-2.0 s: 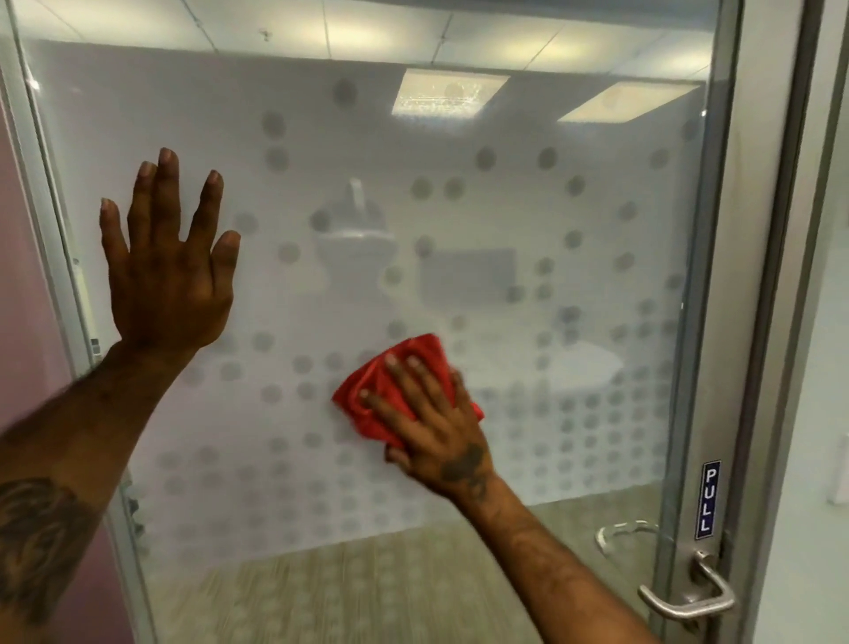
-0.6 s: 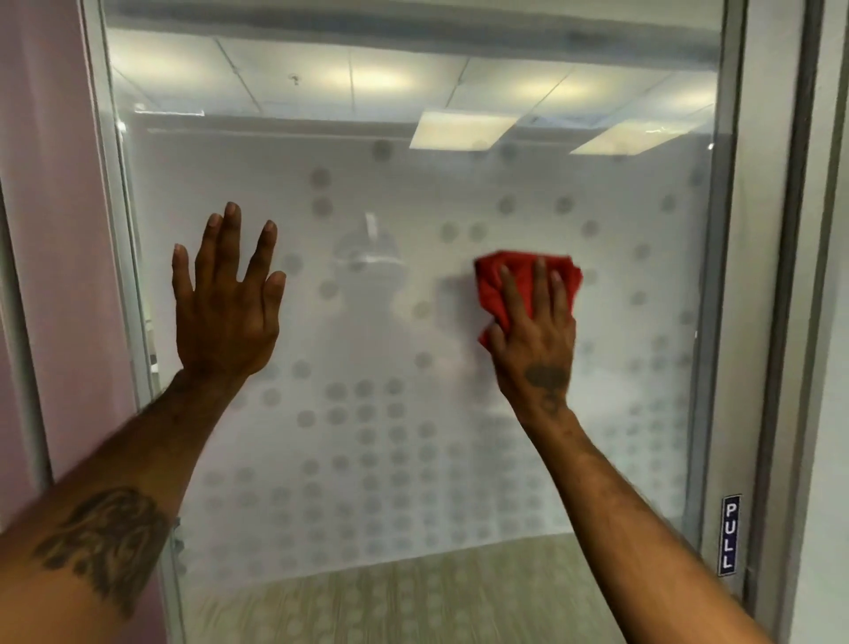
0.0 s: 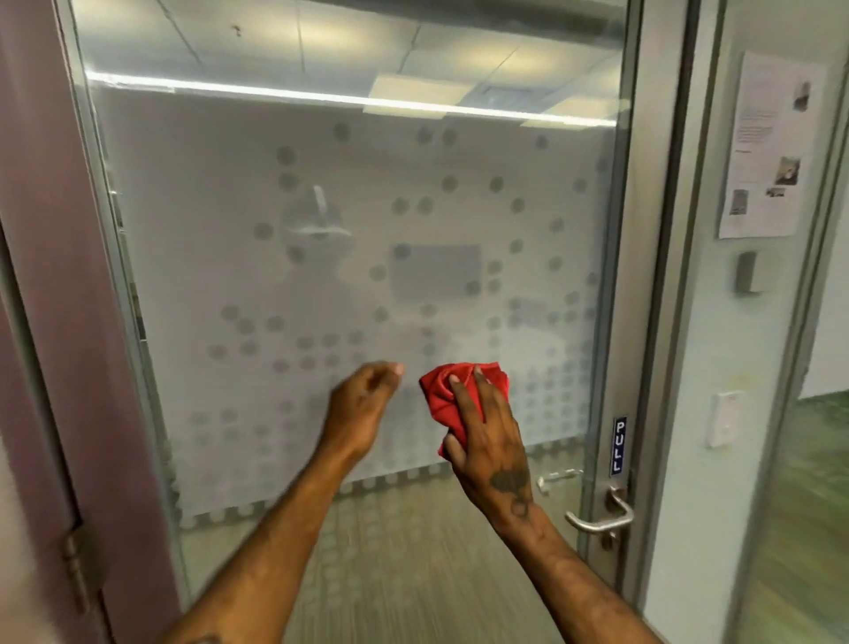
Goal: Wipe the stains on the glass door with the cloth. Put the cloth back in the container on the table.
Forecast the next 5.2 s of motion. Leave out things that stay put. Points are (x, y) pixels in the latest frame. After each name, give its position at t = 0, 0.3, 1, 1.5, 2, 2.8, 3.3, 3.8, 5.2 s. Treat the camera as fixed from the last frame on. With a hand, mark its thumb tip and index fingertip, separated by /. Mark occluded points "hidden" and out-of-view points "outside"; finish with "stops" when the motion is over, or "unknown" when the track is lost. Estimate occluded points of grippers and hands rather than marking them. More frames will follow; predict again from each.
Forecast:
red cloth: (464, 398) (474, 434) (551, 521) (710, 585) outside hidden hidden hidden hidden
left hand: (402, 373)/(403, 373) (481, 436)/(488, 428) (548, 489)/(554, 491) (672, 526)/(689, 548) outside unknown
right hand: (452, 437)/(456, 378) (452, 481)/(475, 409) (567, 503)/(558, 497) (740, 568)/(725, 565) outside unknown

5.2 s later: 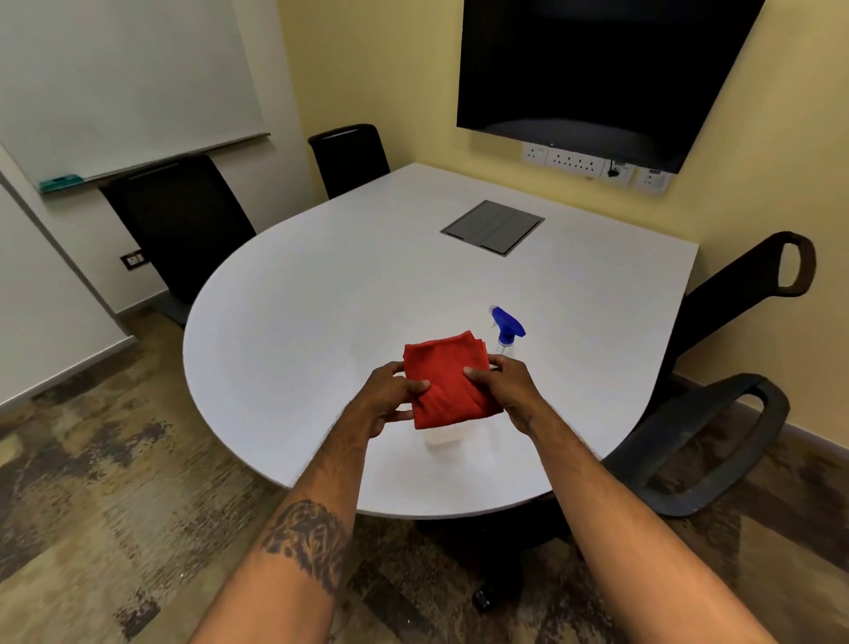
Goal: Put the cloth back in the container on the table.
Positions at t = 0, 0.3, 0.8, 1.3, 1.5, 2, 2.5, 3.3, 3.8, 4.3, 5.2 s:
red cloth: (450, 381) (448, 371) (451, 385) (444, 392) (438, 396) (436, 405) stops
spray bottle with blue trigger: (504, 348) (504, 348) (504, 348) (504, 348) (504, 348) (504, 348) (504, 348) (499, 361) (478, 316) (432, 341) (433, 340)
left hand: (429, 385)/(418, 366) (428, 377)/(417, 362) (440, 389)/(420, 382) (429, 395)/(413, 388) (420, 397)/(408, 392) (434, 400)/(410, 377) (438, 392)/(418, 368) (436, 407)/(411, 379) (439, 408)/(412, 378) (440, 403)/(413, 378) (436, 399)/(408, 374)
right hand: (465, 368)/(476, 360) (465, 365)/(470, 352) (466, 374)/(474, 369) (454, 385)/(466, 379) (451, 388)/(462, 389) (440, 391)/(453, 397) (467, 374)/(474, 375) (493, 354)/(506, 343) (474, 312)/(484, 301) (427, 335)/(431, 323) (438, 342)/(449, 318)

